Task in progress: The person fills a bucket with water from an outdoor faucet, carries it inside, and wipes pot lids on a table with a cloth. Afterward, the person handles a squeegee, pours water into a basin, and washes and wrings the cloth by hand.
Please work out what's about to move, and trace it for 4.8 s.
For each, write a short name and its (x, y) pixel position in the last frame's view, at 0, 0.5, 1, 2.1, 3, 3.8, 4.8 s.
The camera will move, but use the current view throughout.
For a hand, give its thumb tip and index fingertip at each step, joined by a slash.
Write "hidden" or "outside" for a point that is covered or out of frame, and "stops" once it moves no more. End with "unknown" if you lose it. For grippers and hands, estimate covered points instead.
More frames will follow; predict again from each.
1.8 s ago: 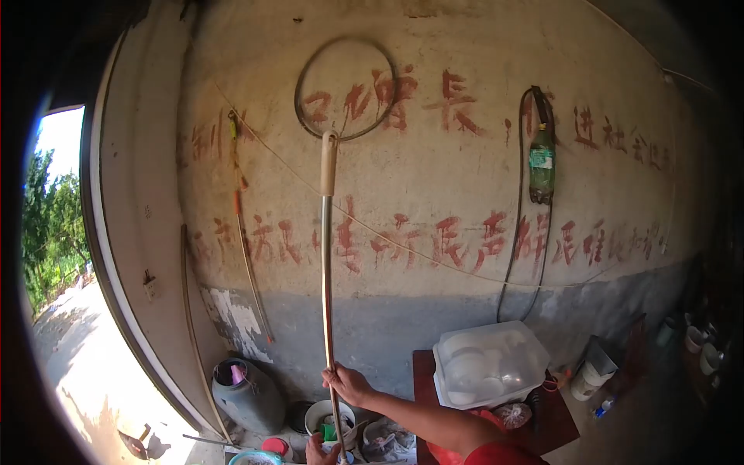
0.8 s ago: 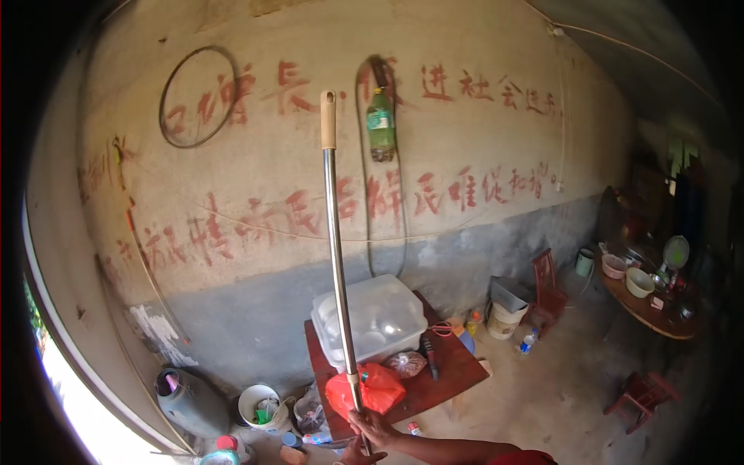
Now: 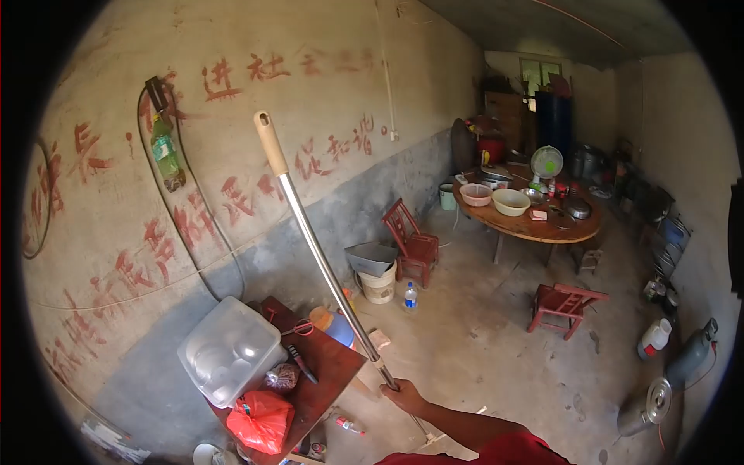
long-handled metal squeegee with beige grip: (358, 330) (423, 349) (481, 369) (431, 393) (432, 358) (421, 279) (355, 241)
left hand: outside/(365, 453) (425, 452)/(428, 441) (477, 441)/(484, 434) outside outside (388, 423)/(387, 427) (367, 357)/(368, 361)
right hand: (382, 387)/(392, 396) (422, 398)/(424, 405) (471, 409)/(472, 415) (415, 428)/(419, 433) (414, 365)/(415, 366) (415, 298)/(415, 301) (352, 254)/(354, 258)

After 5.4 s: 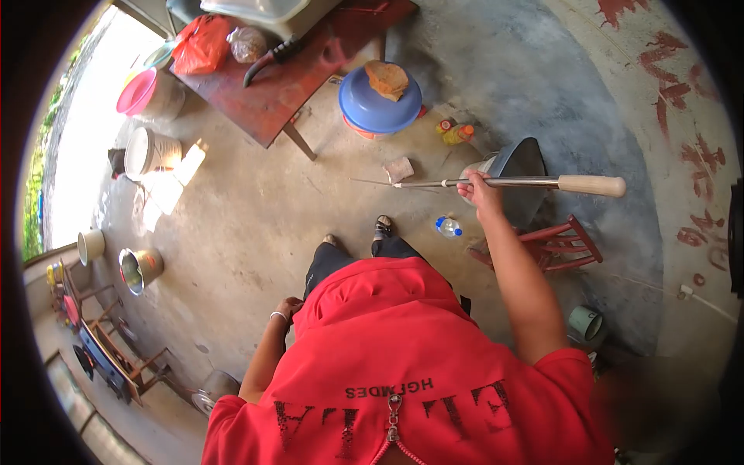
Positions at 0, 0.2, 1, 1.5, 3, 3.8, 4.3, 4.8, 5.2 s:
long-handled metal squeegee with beige grip: (488, 181) (482, 197) (509, 199) (517, 155) (500, 147) stops
left hand: (302, 300)/(301, 300) (309, 306)/(310, 306) (302, 372)/(303, 371) (321, 322)/(322, 323) (291, 339)/(295, 344) (281, 376)/(287, 376) (204, 380)/(207, 378) (177, 380)/(178, 380) (153, 373)/(155, 373)
right hand: (467, 173)/(468, 172) (456, 197)/(457, 195) (500, 206)/(502, 203) (514, 150)/(513, 152) (411, 260)/(414, 257) (179, 235)/(183, 236) (158, 295)/(162, 290) (118, 296)/(119, 292) (109, 312)/(111, 309)

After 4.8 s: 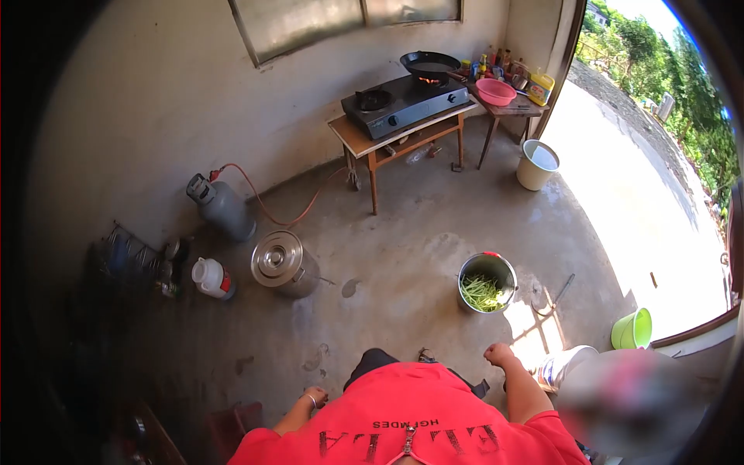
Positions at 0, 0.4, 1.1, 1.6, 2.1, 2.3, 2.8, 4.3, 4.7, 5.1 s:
black wok with wooden handle: (430, 64) (430, 64) (430, 64) (430, 67) (429, 68) (100, 375) stops
left hand: (328, 391)/(328, 394) (355, 301)/(353, 307) (380, 197)/(379, 200) (417, 207)/(414, 212) (429, 170)/(428, 177) (430, 176)/(430, 183) (428, 231)/(431, 235) (317, 347)/(325, 348) (236, 393)/(241, 393) (210, 388)/(215, 389)
right hand: (486, 354)/(488, 355) (478, 281)/(479, 286) (478, 99)/(475, 107) (457, 73)/(457, 78) (458, 72)/(457, 78) (468, 80)/(462, 86) (463, 155)/(456, 163) (246, 289)/(250, 294) (199, 322)/(203, 323) (155, 337)/(158, 341)

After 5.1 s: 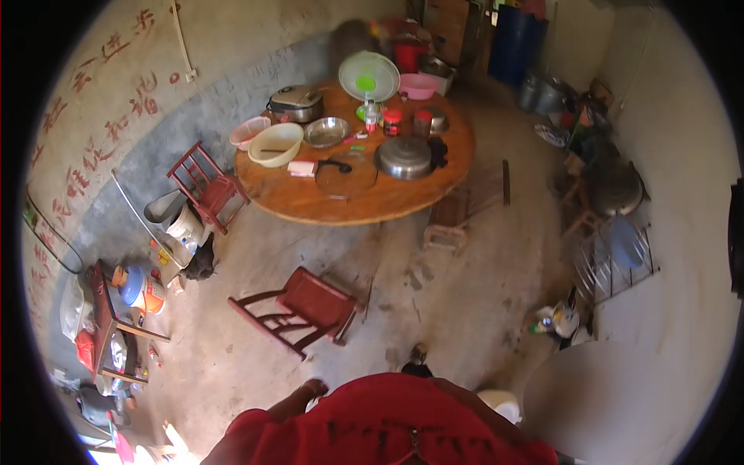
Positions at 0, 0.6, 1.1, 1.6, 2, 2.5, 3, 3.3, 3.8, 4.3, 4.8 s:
dark purple and grey cloth: (438, 152) (438, 152) (438, 152) (435, 149) (440, 149) (421, 146) (404, 141) (407, 148) (413, 151) (406, 153) (425, 150)
left hand: (329, 384)/(325, 386) (375, 308)/(372, 311) (409, 167)/(398, 158) (421, 159)/(408, 147) (422, 153)/(406, 142) unknown
right hand: (422, 395)/(420, 387) (475, 291)/(477, 286) (476, 196)/(481, 190) (433, 144)/(437, 136) (439, 139)/(438, 136) (419, 142)/(413, 133) (396, 146)/(388, 143) (393, 142)/(392, 141) (414, 156)/(403, 153) (398, 161)/(390, 157) (421, 144)/(419, 138)

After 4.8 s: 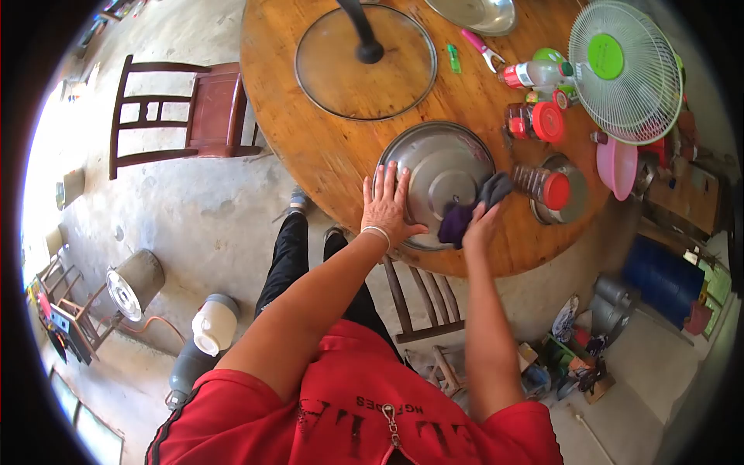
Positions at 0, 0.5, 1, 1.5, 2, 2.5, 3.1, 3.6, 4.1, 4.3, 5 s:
dark purple and grey cloth: (472, 210) (427, 244) (409, 165) (431, 169) (436, 170) (440, 186) (396, 197) (395, 242) (417, 299) (409, 308) (298, 198)
left hand: (426, 228)/(404, 169) (412, 233)/(394, 192) (409, 184)/(406, 163) (441, 185)/(438, 164) (436, 187)/(435, 162) (436, 199)/(433, 165) (406, 206)/(382, 186) (396, 247)/(380, 237) (409, 294)/(407, 267) (410, 290)/(407, 263) (358, 328)/(360, 314)
right hand: (480, 203)/(497, 194) (406, 243)/(420, 230) (445, 205)/(487, 184) (441, 220)/(484, 185) (440, 221)/(484, 185) unknown

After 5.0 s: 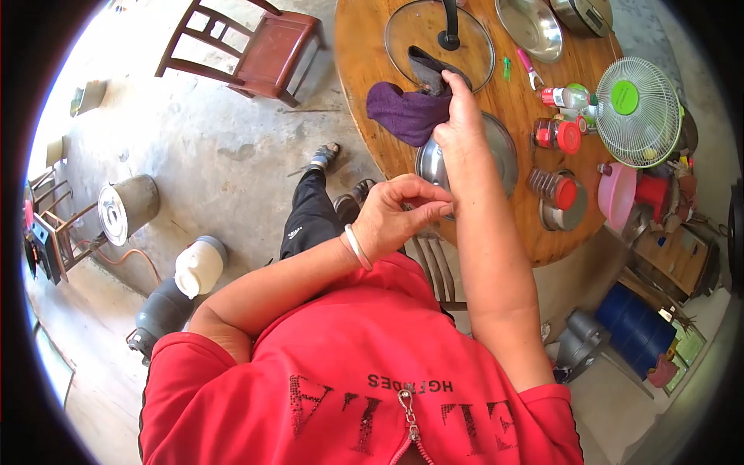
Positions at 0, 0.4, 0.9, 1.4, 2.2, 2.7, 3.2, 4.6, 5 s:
dark purple and grey cloth: (412, 106) (391, 119) (432, 137) (419, 187) (256, 158) (101, 201) (102, 220) hidden hidden
left hand: (444, 214)/(447, 203) (448, 216)/(450, 203) (338, 158)/(341, 166) (275, 164)/(275, 171) (239, 163)/(254, 159) (94, 195)/(103, 188) (97, 226)/(102, 219) unknown
right hand: (448, 71)/(438, 71) (425, 82)/(416, 83) (466, 117)/(454, 118) (449, 167)/(436, 162) (262, 112)/(256, 114) (172, 145)/(180, 146) (130, 79)/(134, 78) unknown

